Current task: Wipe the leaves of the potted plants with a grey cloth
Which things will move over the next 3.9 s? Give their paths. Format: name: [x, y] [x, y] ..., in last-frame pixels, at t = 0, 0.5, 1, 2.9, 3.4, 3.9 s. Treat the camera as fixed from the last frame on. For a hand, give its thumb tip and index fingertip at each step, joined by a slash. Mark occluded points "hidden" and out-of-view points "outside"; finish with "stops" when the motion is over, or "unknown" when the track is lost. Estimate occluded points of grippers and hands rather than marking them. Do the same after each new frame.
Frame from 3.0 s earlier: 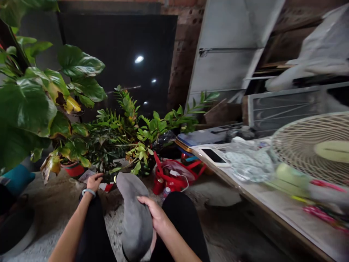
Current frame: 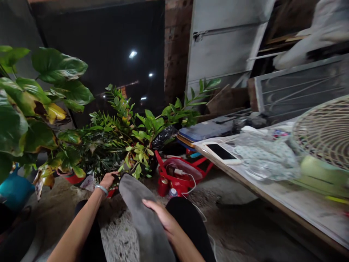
grey cloth: [146, 222] [138, 217] [138, 192] [118, 219] [103, 218] [104, 212]
left hand: [120, 175]/[120, 175] [118, 174]/[118, 170] [119, 176]/[119, 172] [99, 178]/[98, 177] [98, 181]/[95, 178] [95, 183]/[95, 182]
right hand: [144, 196]/[143, 197] [136, 189]/[134, 191] [141, 174]/[137, 178] [114, 192]/[115, 191] [100, 191]/[102, 190] [97, 191]/[99, 190]

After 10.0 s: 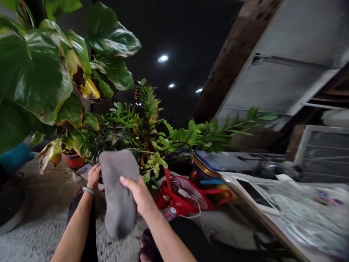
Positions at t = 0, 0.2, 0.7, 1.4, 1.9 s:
grey cloth: [120, 193] [128, 171] [118, 156] [116, 211] [112, 209]
right hand: [121, 179]/[123, 173] [128, 166]/[129, 167] [119, 157]/[120, 157] [123, 179]/[123, 182] [115, 183]/[115, 182]

